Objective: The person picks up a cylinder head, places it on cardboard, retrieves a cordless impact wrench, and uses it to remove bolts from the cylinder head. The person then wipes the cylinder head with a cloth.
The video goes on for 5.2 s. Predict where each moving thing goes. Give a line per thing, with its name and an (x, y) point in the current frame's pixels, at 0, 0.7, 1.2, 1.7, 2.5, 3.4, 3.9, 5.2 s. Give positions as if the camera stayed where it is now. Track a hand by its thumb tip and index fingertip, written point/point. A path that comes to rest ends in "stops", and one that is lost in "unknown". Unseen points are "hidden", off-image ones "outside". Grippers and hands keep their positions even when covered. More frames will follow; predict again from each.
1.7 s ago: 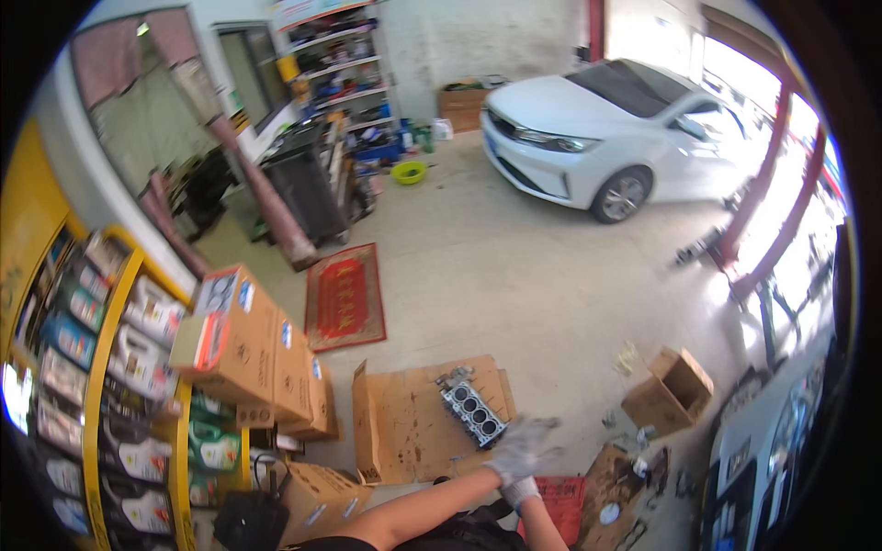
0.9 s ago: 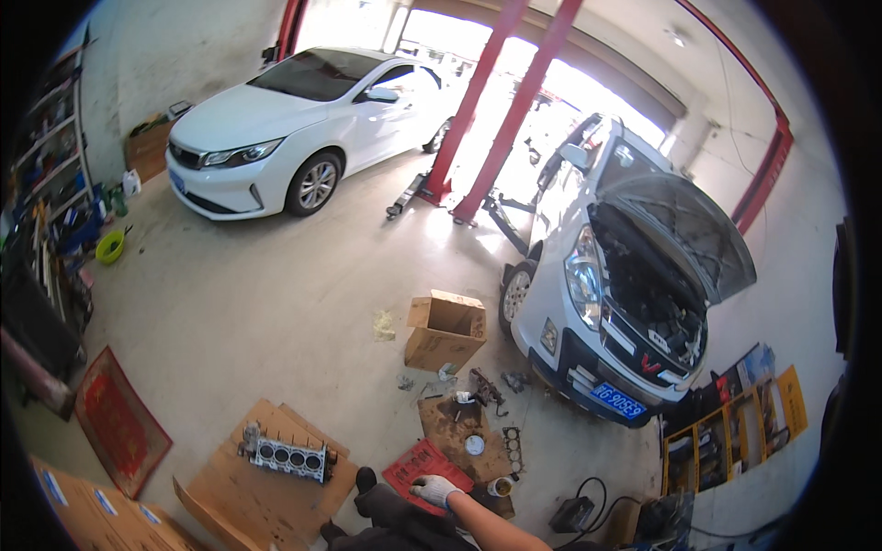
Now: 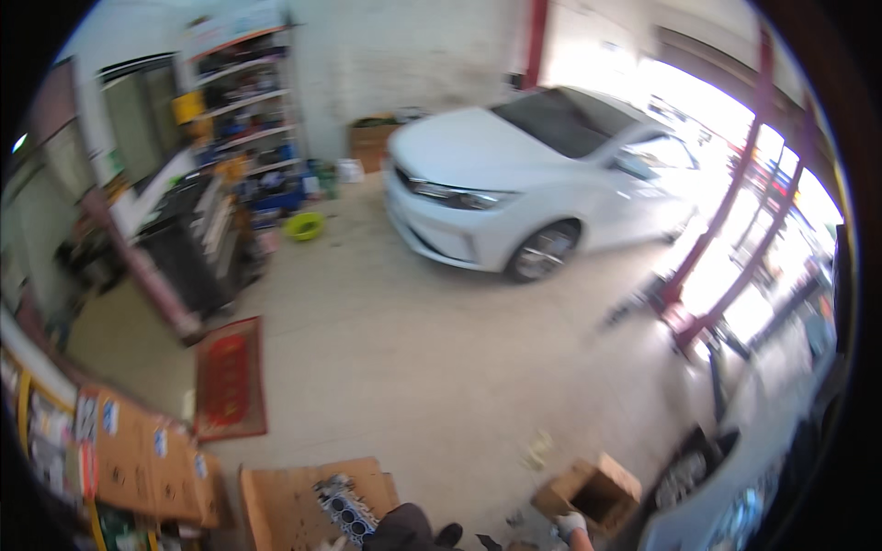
left hand: (345, 536)/(329, 538) (320, 385)/(320, 396) (343, 482)/(354, 484) (449, 365)/(450, 360) (466, 478)/(467, 471) outside outside (338, 473)/(332, 469)
right hand: (553, 519)/(552, 518) (437, 368)/(442, 373) (327, 279)/(334, 278) (260, 358)/(260, 359) (309, 413)/(308, 403) (382, 519)/(385, 506) outside (390, 537)/(391, 545)

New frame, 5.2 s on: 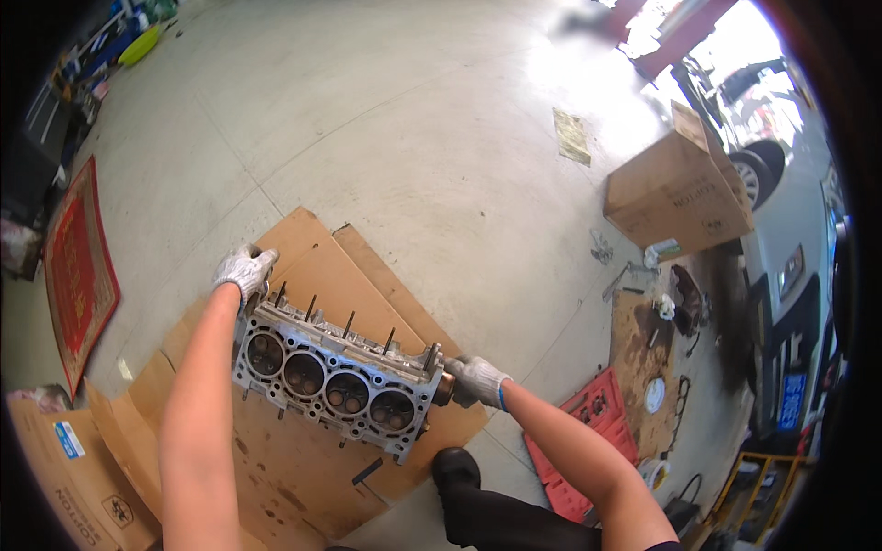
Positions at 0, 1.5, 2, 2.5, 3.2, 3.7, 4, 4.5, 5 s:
aluminium cylinder head: (335, 379) (294, 448) (296, 442) (337, 374) (364, 338) (363, 336) (365, 336) (357, 331) (352, 334)
left hand: (270, 254)/(259, 258) (150, 399)/(158, 400) (153, 387)/(161, 402) (168, 313)/(180, 332) (226, 276)/(225, 272) (249, 359)/(255, 352) (319, 396)/(327, 386) (227, 397)/(231, 393) (220, 409)/(231, 404)
right hand: (441, 355)/(446, 376) (401, 450)/(380, 458) (408, 440)/(390, 450) (469, 376)/(452, 378) (494, 331)/(477, 344) (496, 328)/(482, 339) (497, 330)/(488, 338) (494, 327)/(481, 338) (485, 328)/(476, 337)

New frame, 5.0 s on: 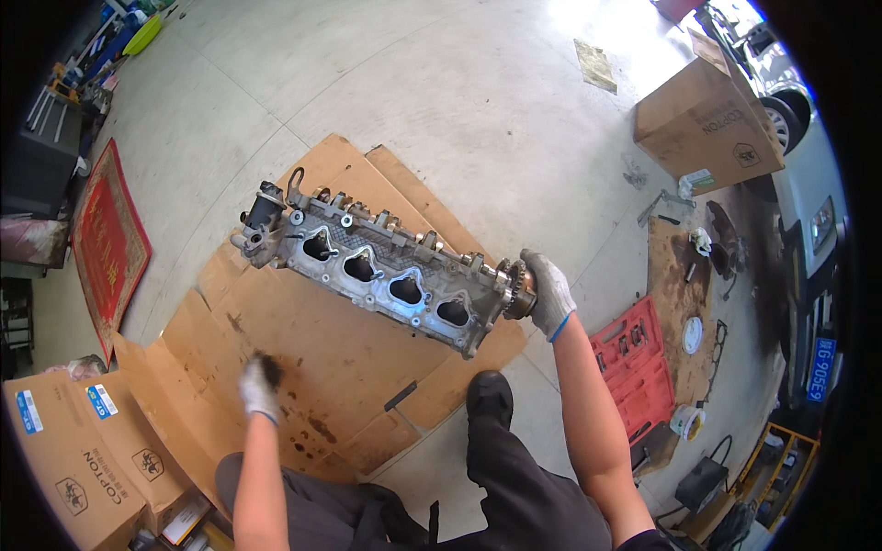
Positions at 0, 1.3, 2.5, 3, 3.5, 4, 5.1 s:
aluminium cylinder head: (386, 264) (384, 269) (396, 265) (373, 322) (382, 326) stops
left hand: (256, 356)/(268, 351) (417, 386)/(424, 383) (229, 188)/(237, 194) (229, 274)/(244, 277) (241, 271)/(234, 272) (251, 274)/(247, 268) (242, 256)/(241, 253)
right hand: (526, 252)/(517, 262) (523, 252)/(508, 266) (522, 292)/(514, 294) (464, 357)/(466, 361) (494, 375)/(496, 370) (553, 494)/(580, 466) outside/(326, 550)

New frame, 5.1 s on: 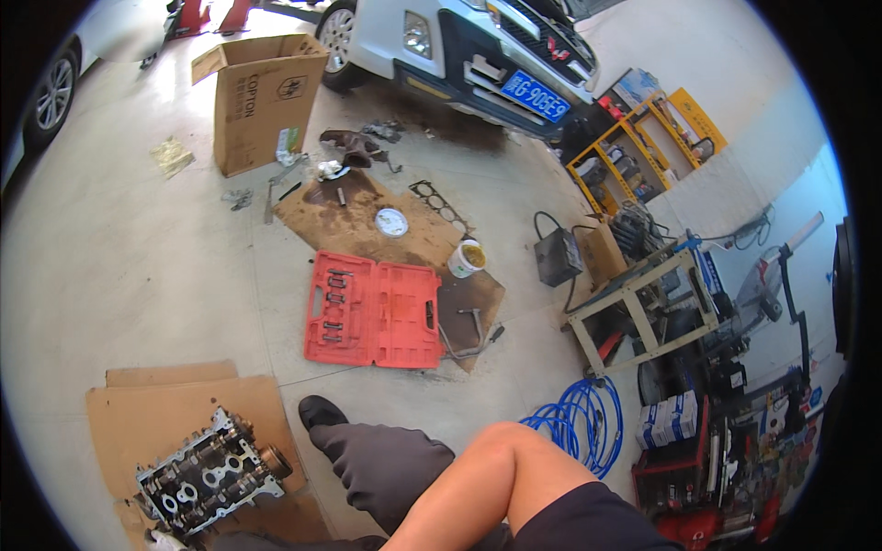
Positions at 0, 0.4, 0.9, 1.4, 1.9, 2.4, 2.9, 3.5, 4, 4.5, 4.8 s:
left hand: (147, 531)/(146, 531) (155, 524)/(151, 525) (159, 537)/(154, 534) (164, 541)/(161, 541) outside outside (725, 278)/(723, 252) (682, 240)/(669, 225) (631, 293)/(606, 294) (743, 232)/(734, 224) (734, 219)/(731, 220)
right hand: outside outside outside outside/(334, 549) (404, 453)/(393, 429) (642, 470)/(632, 473) (629, 372)/(616, 380) (669, 298)/(657, 304) (679, 306)/(681, 309) (747, 246)/(743, 244) (739, 239)/(733, 244)

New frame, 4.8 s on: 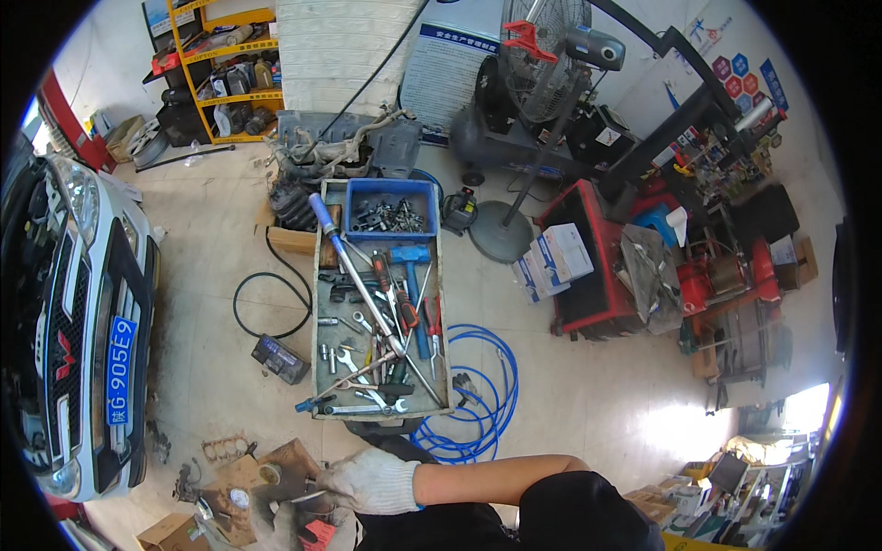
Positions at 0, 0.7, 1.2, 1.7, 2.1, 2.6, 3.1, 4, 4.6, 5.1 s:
small chrome ratchet wrench: (425, 282) (425, 282) (415, 275) (427, 261) outside outside outside hidden hidden hidden
long chrome socket: (306, 496) hidden hidden (318, 544) outside outside outside hidden hidden hidden
left hand: (287, 501)/(288, 497) outside outside outside outside outside unknown
right hand: (329, 498)/(333, 484) (386, 324)/(391, 320) (415, 292)/(413, 282) (416, 267)/(418, 259) outside outside unknown

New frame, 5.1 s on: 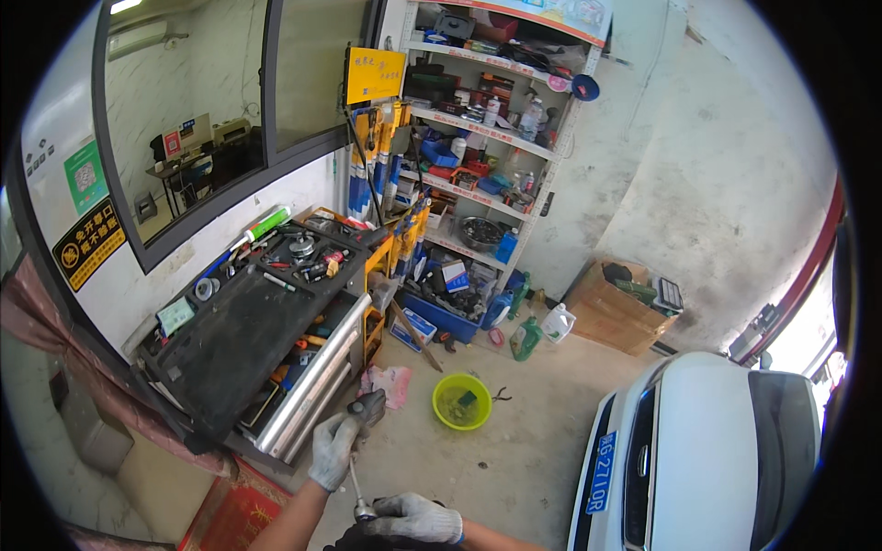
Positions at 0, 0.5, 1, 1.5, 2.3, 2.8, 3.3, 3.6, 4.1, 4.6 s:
small chrome ratchet wrench: (357, 492) (353, 382) (331, 320) (237, 327) (254, 335) stops
long chrome socket: (364, 512) (367, 394) (300, 317) (218, 317) (249, 360) stops
blue cordless drill driver: (369, 238) (369, 238) (369, 238) (369, 238) (371, 296) (364, 301) (380, 285) (387, 273) (380, 309) (412, 307)
left hand: (350, 421)/(360, 433) (315, 336)/(323, 352) (316, 323)/(324, 319) (241, 317)/(237, 332) (297, 275)/(314, 270) (288, 274)/(307, 268) (308, 265)/(326, 264) (305, 250)/(327, 248) (305, 264)/(314, 271) (337, 267)/(337, 261)
right hand: (368, 524)/(363, 525) (358, 385)/(360, 384) (358, 297)/(343, 298) (368, 247)/(358, 240) (370, 310)/(365, 305) (367, 321)/(356, 311) (382, 299)/(368, 294) (384, 302)/(370, 302) (384, 306)/(373, 302) (411, 305)/(401, 298)

